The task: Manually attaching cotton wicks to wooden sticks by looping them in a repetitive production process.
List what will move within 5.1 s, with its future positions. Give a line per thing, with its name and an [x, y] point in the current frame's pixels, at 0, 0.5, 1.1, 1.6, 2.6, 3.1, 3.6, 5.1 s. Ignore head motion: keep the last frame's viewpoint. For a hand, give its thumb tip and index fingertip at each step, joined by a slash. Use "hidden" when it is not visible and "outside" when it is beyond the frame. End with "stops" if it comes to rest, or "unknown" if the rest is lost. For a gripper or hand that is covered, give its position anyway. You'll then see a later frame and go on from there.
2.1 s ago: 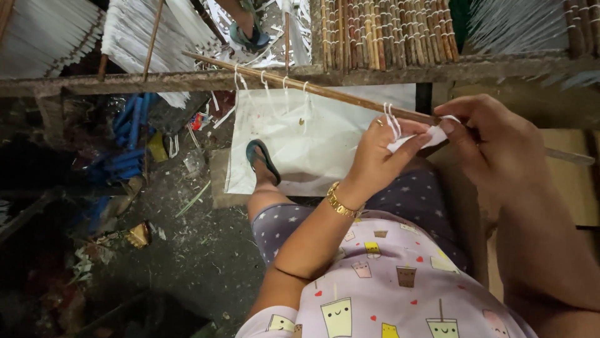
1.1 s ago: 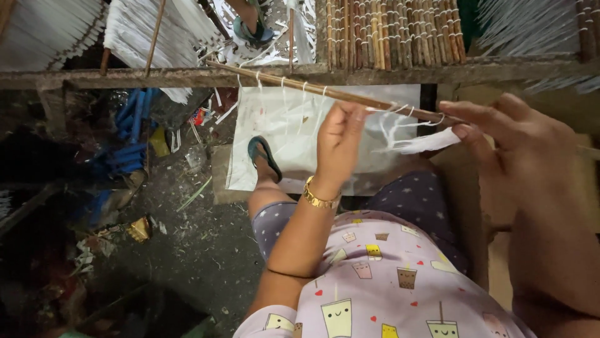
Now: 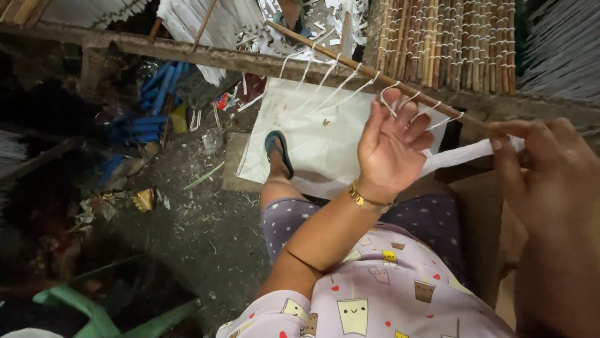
wooden stick with looped wicks: [422, 98] [485, 64] [410, 97] [403, 101] [362, 99] [365, 91] [371, 92] hidden
bundle of white cotton wicks: [464, 154] [504, 150] [476, 161] [471, 168] [471, 166] [466, 161] [472, 162] hidden
left hand: [381, 104]/[394, 99] [369, 147]/[368, 158] [429, 117]/[446, 102] [412, 117]/[426, 98] [457, 152]/[453, 160] [439, 143]/[449, 142] [446, 146]/[457, 147] [358, 143]/[365, 155]
right hand: [503, 135]/[501, 126] [569, 108]/[559, 103] [512, 143]/[508, 134] [506, 147]/[503, 136] [493, 154]/[492, 143] [506, 156]/[495, 139] [511, 156]/[495, 139] unknown

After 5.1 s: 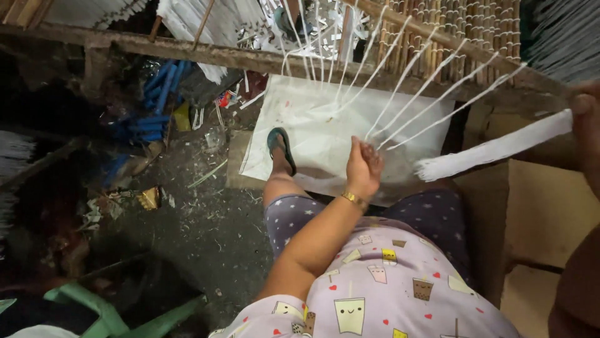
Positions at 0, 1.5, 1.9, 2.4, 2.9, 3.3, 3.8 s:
wooden stick with looped wicks: hidden [363, 65] [354, 62] [353, 59] [347, 64] [344, 73] [277, 95]
bundle of white cotton wicks: hidden [494, 153] [481, 153] [486, 149] [497, 150] [491, 156] [496, 176]
left hand: [360, 138]/[367, 150] [480, 158]/[477, 145] [457, 140]/[461, 138] [466, 152]/[475, 148] [464, 148]/[474, 144] [443, 137]/[450, 134] [356, 119]/[362, 114]

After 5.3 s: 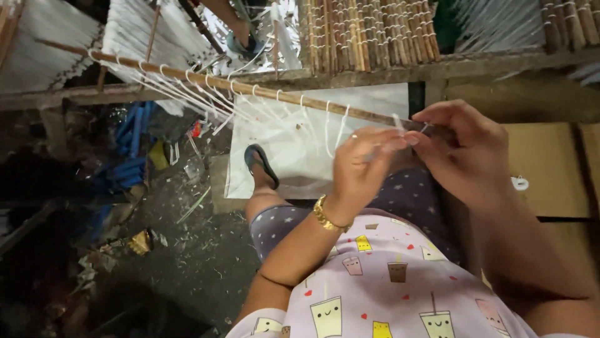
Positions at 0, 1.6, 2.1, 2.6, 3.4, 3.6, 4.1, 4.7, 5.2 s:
wooden stick with looped wicks: [248, 89] hidden hidden hidden [541, 10] hidden hidden hidden hidden
bundle of white cotton wicks: [518, 183] [518, 183] [518, 183] [518, 183] [518, 183] [518, 183] [518, 183] [484, 158] [329, 154]
left hand: [391, 142]/[398, 135] [379, 154]/[385, 160] [312, 192]/[314, 199] [312, 190]/[314, 194] [311, 191]/[312, 197] [309, 192]/[310, 198] [306, 196]/[308, 196] [315, 195]/[317, 199] [355, 168]/[349, 141]
right hand: [413, 133]/[422, 121] outside/[574, 21] unknown

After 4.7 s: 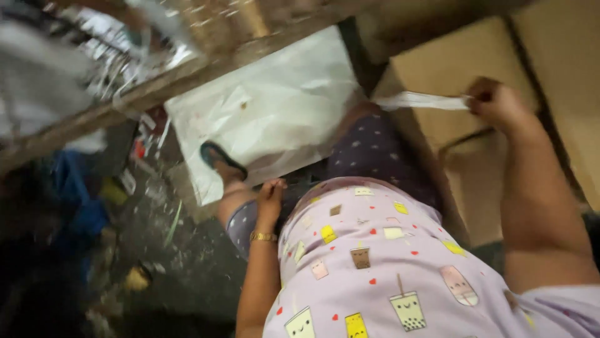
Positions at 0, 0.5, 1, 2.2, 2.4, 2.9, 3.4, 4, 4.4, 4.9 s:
bundle of white cotton wicks: [427, 100] [281, 155] [255, 176] [266, 152] [274, 147] [214, 180] [307, 131] [294, 148] stops
thin wooden stick: hidden hidden [222, 0] [400, 147] [410, 124] [328, 86] [244, 141] [269, 129] [276, 114] [296, 119]
left hand: [281, 183]/[284, 186] [303, 152]/[286, 126] [273, 171]/[273, 164] [284, 142]/[278, 131] [291, 142]/[282, 126] [128, 181]/[135, 177] [182, 167]/[179, 145] [314, 127]/[321, 118] [300, 134]/[308, 125] [305, 129]/[313, 123]
right hand: [466, 102]/[467, 101] [309, 146]/[290, 138] [235, 48]/[237, 30] [307, 143]/[321, 145] [318, 131]/[338, 120] [480, 46]/[475, 50] [360, 109]/[357, 104] [328, 120]/[319, 105] [323, 115]/[328, 102] [324, 114]/[330, 108]

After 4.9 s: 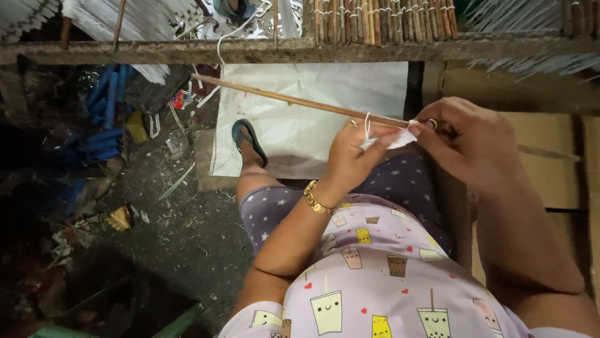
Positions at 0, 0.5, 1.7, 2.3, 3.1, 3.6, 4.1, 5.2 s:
bundle of white cotton wicks: [401, 139] [417, 129] [401, 132] [408, 130] [438, 113] [442, 114] [447, 115] [418, 125]
thin wooden stick: [384, 120] [382, 120] [385, 110] [378, 96] [386, 77] [381, 79] [375, 81] [356, 96]
left hand: [389, 132]/[397, 131] [403, 142]/[406, 138] [394, 135]/[400, 128] [336, 103]/[346, 105] [282, 83]/[288, 74] [299, 101]/[315, 115] [426, 102]/[445, 90] [402, 121]/[416, 116]
right hand: [416, 126]/[419, 123] [410, 130]/[424, 124] [421, 116]/[419, 109] [432, 107]/[432, 101] [467, 91]/[470, 87] unknown

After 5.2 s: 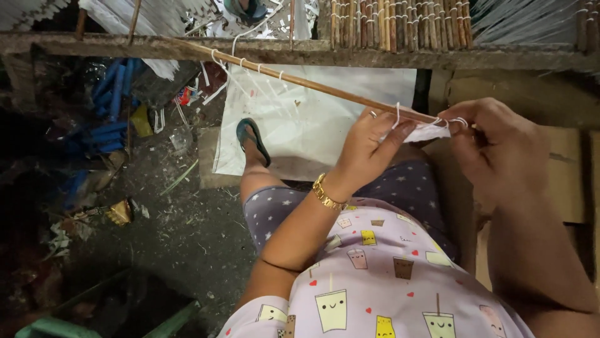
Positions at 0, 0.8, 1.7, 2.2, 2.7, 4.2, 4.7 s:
bundle of white cotton wicks: [427, 132] [424, 129] [424, 129] [451, 117] [463, 105] [428, 136] [418, 136]
thin wooden stick: [366, 101] [367, 100] [359, 87] [396, 59] [401, 42] [311, 77] [320, 79]
left hand: [411, 127]/[425, 123] [412, 126]/[417, 122] [349, 96]/[361, 106] [321, 87]/[335, 104] [397, 113]/[414, 107] [417, 128]/[430, 123] [382, 110]/[388, 113]
right hand: [457, 126]/[444, 118] [444, 121]/[439, 113] [434, 110]/[432, 108] [489, 89]/[484, 87] [514, 73]/[510, 62] [449, 115]/[456, 116] [441, 115]/[455, 114]

